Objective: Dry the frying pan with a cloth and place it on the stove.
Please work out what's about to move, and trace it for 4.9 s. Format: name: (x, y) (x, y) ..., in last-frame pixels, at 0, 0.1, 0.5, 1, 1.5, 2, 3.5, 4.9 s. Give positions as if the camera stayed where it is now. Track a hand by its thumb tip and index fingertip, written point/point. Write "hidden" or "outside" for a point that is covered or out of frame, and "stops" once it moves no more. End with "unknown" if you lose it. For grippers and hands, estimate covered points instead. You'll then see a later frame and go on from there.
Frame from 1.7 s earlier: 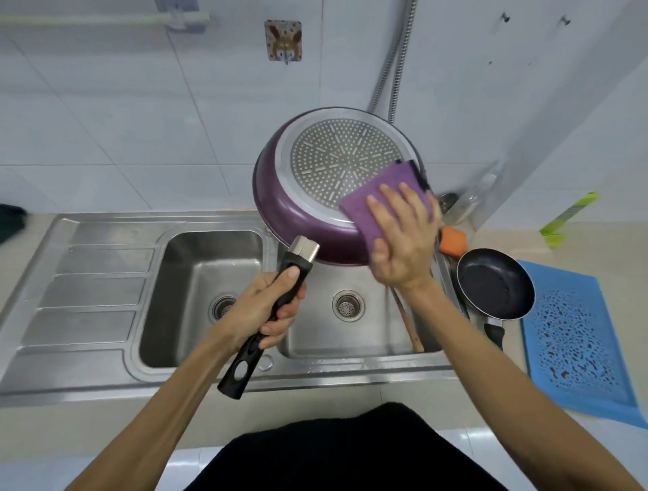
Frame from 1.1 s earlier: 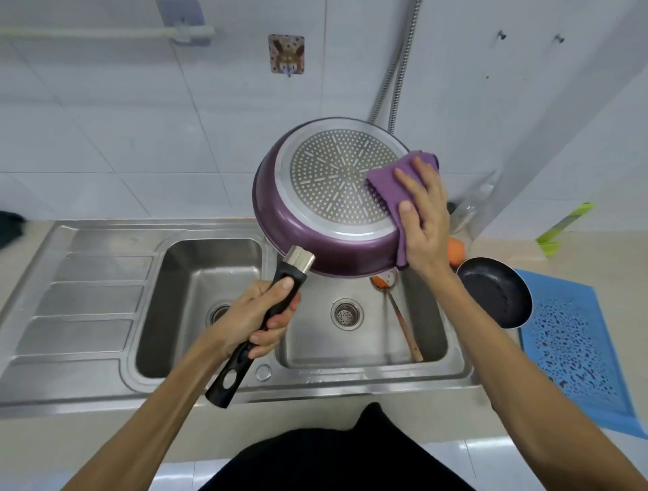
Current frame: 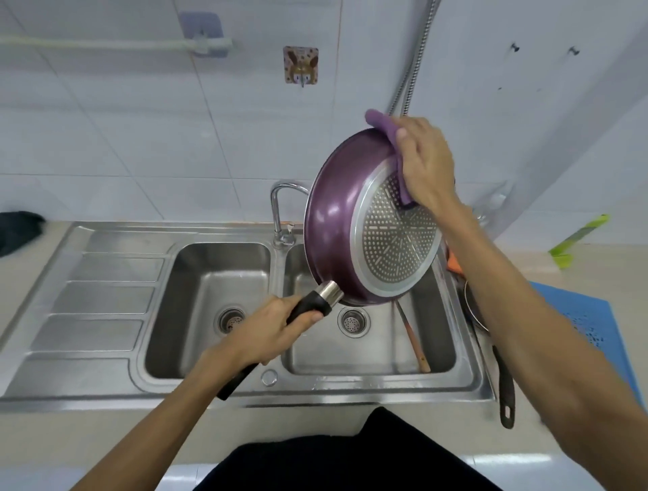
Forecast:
large purple frying pan: (374, 216) (373, 212) (376, 215) (356, 200) (378, 214) (379, 244) (386, 313) (334, 358)
purple cloth with black trim: (395, 150) (383, 147) (365, 168) (355, 231) (407, 165) (411, 209) (373, 310) (335, 360)
left hand: (317, 311)/(303, 323) (321, 308)/(306, 320) (326, 306)/(309, 321) (319, 294)/(313, 314) (326, 311)/(309, 322) (311, 313)/(299, 305) (316, 361)/(294, 378) (281, 413)/(260, 423)
right hand: (400, 120)/(375, 112) (368, 157)/(358, 137) (342, 195)/(334, 163) (336, 274)/(328, 233) (390, 171)/(396, 133) (370, 173)/(396, 182) (354, 337)/(353, 297) (317, 377)/(320, 347)

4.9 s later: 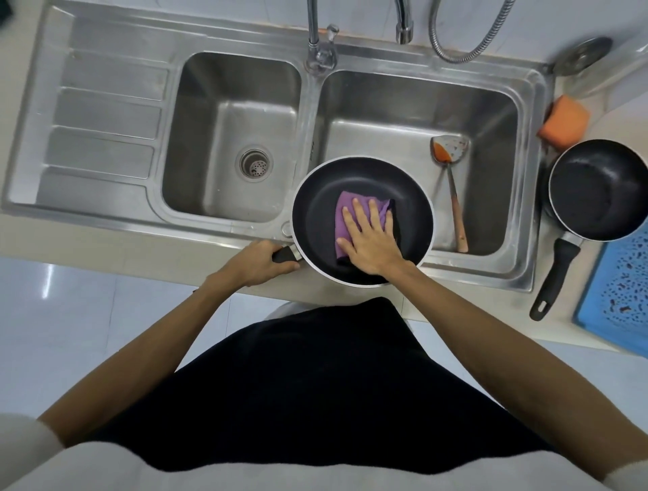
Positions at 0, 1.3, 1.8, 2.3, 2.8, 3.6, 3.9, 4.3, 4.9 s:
purple cloth with black trim: (362, 223) (328, 191) (409, 209) (361, 277) (399, 281) (300, 219) (330, 178) (295, 193) (304, 180)
left hand: (298, 264)/(276, 269) (295, 258)/(277, 256) (296, 257)/(275, 253) (303, 259)/(278, 251) (298, 263)/(277, 258) (292, 267)/(269, 259) (293, 268)/(268, 262) (284, 269)/(260, 261) (282, 266)/(257, 255)
right hand: (340, 237)/(348, 206) (315, 213)/(323, 186) (402, 226)/(397, 201) (364, 279)/(371, 271) (403, 289)/(400, 271) (293, 224)/(305, 195) (317, 194)/(334, 161) (304, 222)/(283, 188) (314, 194)/(301, 162)

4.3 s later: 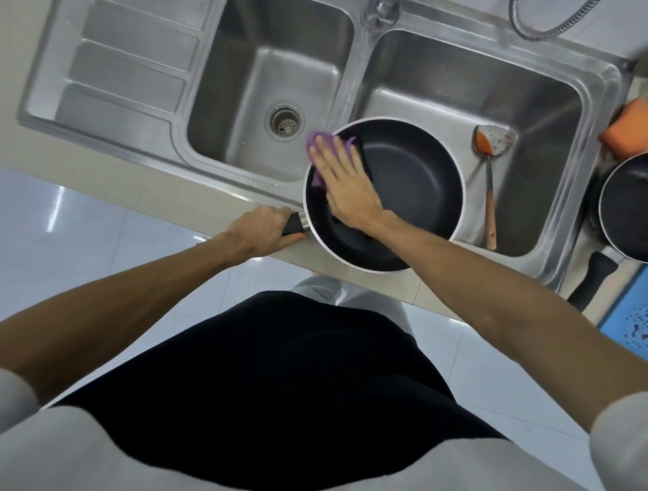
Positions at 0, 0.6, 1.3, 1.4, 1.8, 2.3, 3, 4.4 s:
large purple frying pan: (385, 194) (383, 196) (379, 193) (381, 195) (381, 195) (379, 183) (448, 151) outside
purple cloth with black trim: (329, 155) (340, 143) (433, 222) (425, 233) (354, 253) (379, 249) (501, 274) hidden
left hand: (304, 233)/(279, 220) (302, 230)/(277, 214) (303, 230)/(278, 216) (304, 230)/(279, 217) (306, 234)/(281, 221) (305, 231)/(278, 218) (354, 209)/(342, 222) outside
right hand: (332, 188)/(318, 147) (348, 160)/(341, 122) (431, 226)/(456, 189) (421, 238)/(441, 208) (344, 267)/(365, 239) (382, 246)/(393, 231) (496, 299)/(503, 260) outside

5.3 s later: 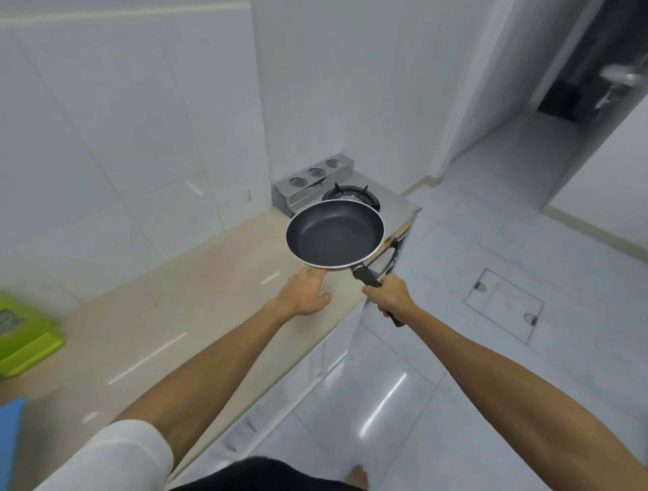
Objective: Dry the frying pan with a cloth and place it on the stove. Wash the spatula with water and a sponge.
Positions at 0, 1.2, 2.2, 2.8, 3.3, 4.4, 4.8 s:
large purple frying pan: (335, 234) (359, 173) (362, 181) (361, 182) (364, 179) hidden hidden
left hand: (328, 295)/(325, 272) (365, 234)/(351, 231) (376, 249)/(366, 247) (377, 248)/(365, 248) (372, 231)/(352, 230) (68, 419)/outside outside
right hand: (367, 290)/(375, 295) (392, 212)/(397, 214) (393, 222)/(396, 225) (393, 223)/(396, 225) (385, 208)/(383, 200) (106, 357)/(96, 340) outside

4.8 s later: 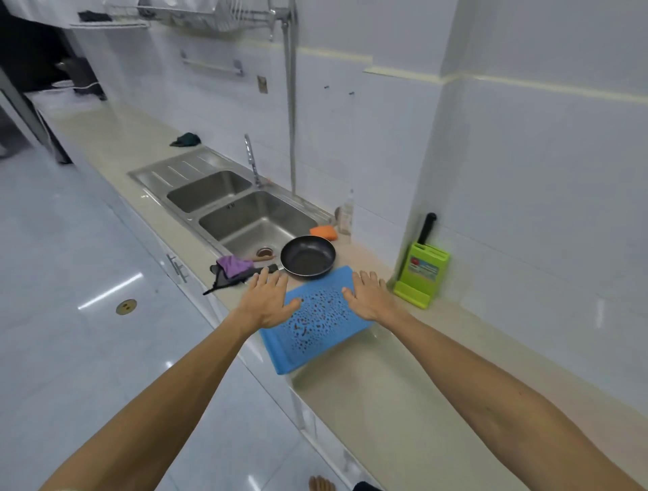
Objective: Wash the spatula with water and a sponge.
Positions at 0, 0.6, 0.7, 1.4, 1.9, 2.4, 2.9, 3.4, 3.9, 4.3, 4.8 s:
metal spatula with wooden handle: (263, 258) (263, 258) (263, 258) (263, 258) (263, 258) (272, 250) (265, 234) (247, 215) (245, 201) (248, 196) (250, 196)
left hand: (300, 297)/(283, 276) (224, 244)/(219, 230) (213, 240)/(211, 227) (207, 230)/(211, 225) (210, 242)/(214, 240) (208, 241)/(214, 238) (207, 220)/(216, 217) (217, 186)/(225, 181) (237, 177)/(247, 170) (243, 177)/(253, 167) (234, 186)/(243, 175)
right hand: (346, 289)/(356, 276) (263, 241)/(273, 235) (252, 240)/(264, 237) (251, 240)/(249, 243) (265, 254)/(262, 260) (264, 258)/(259, 254) (257, 241)/(252, 237) (236, 221)/(235, 217) (235, 206)/(231, 205) (240, 200)/(234, 198) (241, 200)/(237, 198)

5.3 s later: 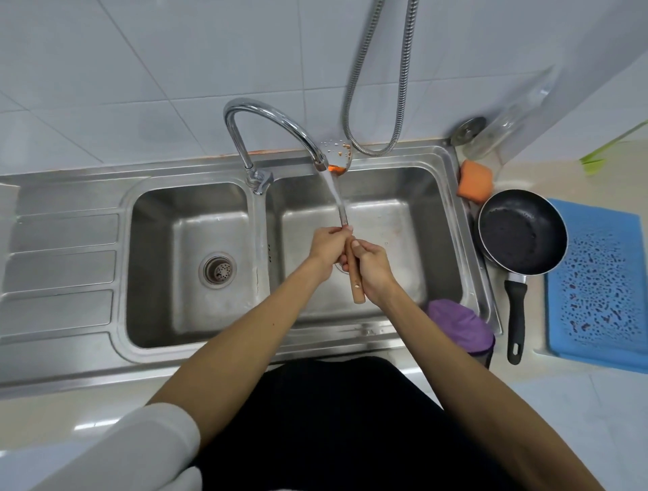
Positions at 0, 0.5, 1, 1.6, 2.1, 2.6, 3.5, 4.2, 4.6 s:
metal spatula with wooden handle: (345, 223) (335, 240) (331, 259) (344, 251) (344, 221) (346, 204) (345, 200) (324, 226) (313, 227)
orange sponge: (475, 181) (475, 181) (472, 170) (397, 192) (369, 199) (336, 218) (325, 215) (337, 212) (346, 202)
left hand: (349, 231)/(353, 243) (333, 257)/(340, 257) (323, 276)/(328, 282) (339, 261)/(345, 266) (335, 231)/(337, 248) (323, 228)/(324, 240) (316, 233)/(314, 235) (320, 233)/(311, 237) (309, 229)/(309, 233)
right hand: (355, 245)/(339, 251) (407, 232)/(401, 228) (446, 184)/(474, 174) (396, 202)/(394, 186) (367, 206)/(370, 189) (334, 226)/(331, 213) (331, 236)/(318, 213) (345, 233)/(335, 209) (345, 226)/(336, 197)

